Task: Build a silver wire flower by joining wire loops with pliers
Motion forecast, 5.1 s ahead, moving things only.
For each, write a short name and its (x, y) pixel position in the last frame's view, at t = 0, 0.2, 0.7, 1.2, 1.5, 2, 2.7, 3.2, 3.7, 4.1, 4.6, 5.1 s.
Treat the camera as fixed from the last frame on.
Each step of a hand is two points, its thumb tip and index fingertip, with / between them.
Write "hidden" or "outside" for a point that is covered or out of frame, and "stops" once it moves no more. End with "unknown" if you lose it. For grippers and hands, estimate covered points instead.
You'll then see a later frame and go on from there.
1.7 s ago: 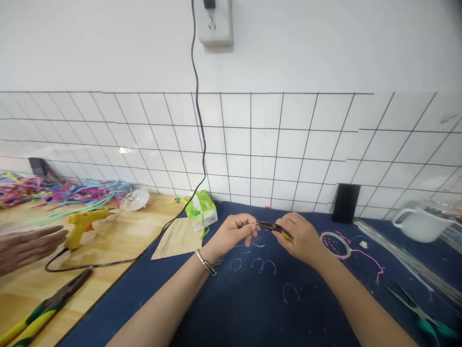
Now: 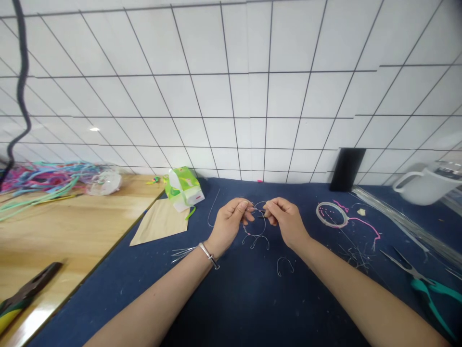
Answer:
silver wire flower ring: (255, 221) (255, 221) (257, 217) (257, 223) (255, 224) (254, 221) (257, 228) (250, 216) (260, 202) (260, 202) (253, 207) (254, 214)
left hand: (248, 202)/(253, 206) (250, 204)/(254, 209) (254, 208)/(257, 211) (254, 207)/(256, 211) (253, 207)/(255, 210) (251, 206)/(253, 209) (254, 208)/(253, 211) (244, 200)/(245, 205) (242, 201)/(246, 203) (245, 202)/(248, 206) (241, 201)/(243, 202) (243, 201)/(246, 201)
right hand: (270, 203)/(267, 210) (267, 204)/(264, 210) (266, 206)/(265, 215) (268, 204)/(264, 209) (265, 207)/(262, 213) (265, 207)/(261, 212) (268, 207)/(266, 213) (261, 213)/(259, 219) (273, 202)/(269, 207) (271, 203)/(268, 208) (265, 209)/(264, 217) (270, 202)/(268, 205)

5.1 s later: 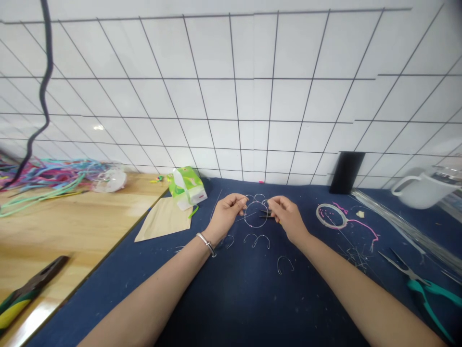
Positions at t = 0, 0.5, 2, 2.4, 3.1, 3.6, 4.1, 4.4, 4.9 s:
silver wire flower ring: (256, 213) (254, 228) (262, 227) (261, 229) (259, 230) (260, 223) stops
left hand: (246, 200)/(248, 200) (253, 209)/(256, 210) (254, 212)/(255, 216) (256, 212)/(256, 216) (257, 211)/(257, 215) (252, 204)/(254, 207) (253, 209)/(257, 209) (255, 209)/(259, 204) (252, 207)/(253, 210)
right hand: (272, 202)/(269, 205) (265, 210)/(262, 214) (268, 209)/(264, 212) (268, 210)/(265, 215) (267, 210)/(265, 215) (270, 205)/(268, 209) (271, 206)/(269, 209) (270, 205)/(267, 209) (273, 200)/(266, 207)

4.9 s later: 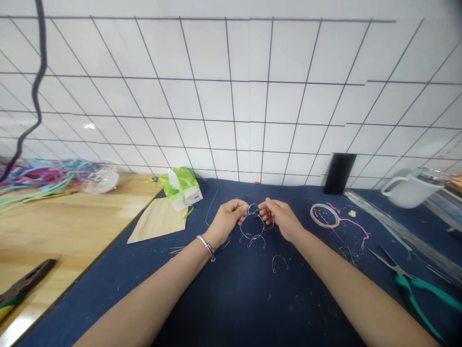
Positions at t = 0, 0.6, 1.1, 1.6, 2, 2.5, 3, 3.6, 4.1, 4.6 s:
silver wire flower ring: (252, 225) (255, 220) (254, 225) (243, 209) (241, 208) (242, 211) (247, 208) (250, 212) (255, 217) (253, 217)
curved silver wire loop: (258, 242) (258, 242) (258, 242) (258, 242) (258, 241) (260, 239) (260, 210) (264, 205) (259, 208) (256, 210)
left hand: (247, 207)/(248, 209) (247, 206)/(247, 210) (253, 214)/(253, 215) (240, 199)/(238, 202) (236, 200)/(235, 204) (237, 203)/(236, 206) (242, 203)/(240, 206) (245, 207)/(243, 209) (250, 210)/(247, 212) (253, 212)/(254, 213)
right hand: (268, 200)/(261, 207) (267, 204)/(264, 209) (262, 208)/(260, 213) (259, 211)/(259, 215) (257, 240)/(260, 239) (263, 238)/(261, 238) (265, 209)/(264, 211) (268, 204)/(268, 208) (265, 208)/(266, 210) (264, 210)/(263, 212)

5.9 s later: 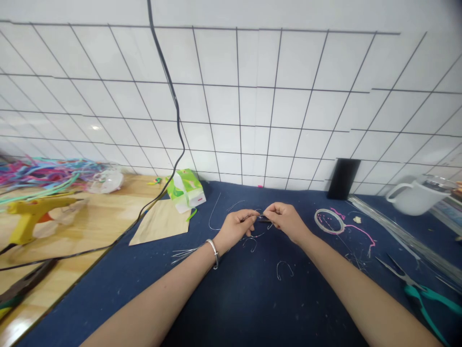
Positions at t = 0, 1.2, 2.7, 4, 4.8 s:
small yellow-handled pliers: (265, 220) (275, 223) (291, 175) (300, 203) (287, 205)
silver wire flower ring: (258, 224) (250, 215) (232, 203) (253, 213) (251, 222)
curved silver wire loop: (261, 215) (258, 203) (240, 186) (267, 202) (265, 195)
left hand: (256, 217)/(260, 215) (247, 205)/(251, 208) (229, 181)/(237, 189) (251, 195)/(253, 210) (249, 194)/(250, 208)
right hand: (268, 213)/(267, 216) (274, 234)/(278, 218) (289, 194)/(279, 186) (286, 210)/(282, 200) (280, 217)/(276, 205)

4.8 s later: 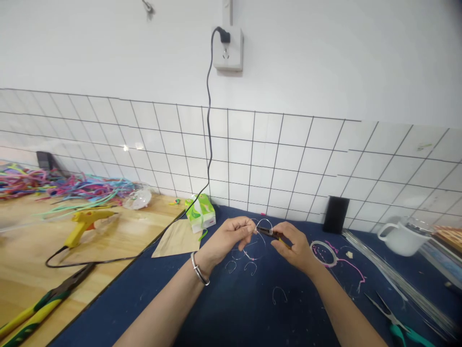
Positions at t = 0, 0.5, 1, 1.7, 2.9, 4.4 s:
curved silver wire loop: (264, 226) (264, 231) (262, 234) (265, 231) (266, 233) (265, 240)
left hand: (255, 225)/(254, 234) (256, 230)/(255, 238) (256, 231)/(254, 239) (256, 230)/(255, 236) (256, 233)/(255, 237) (254, 240)/(254, 242)
right hand: (274, 243)/(272, 234) (274, 245)/(271, 236) (273, 246)/(271, 239) (271, 242)/(269, 237) (271, 244)/(270, 240) (272, 247)/(269, 243)

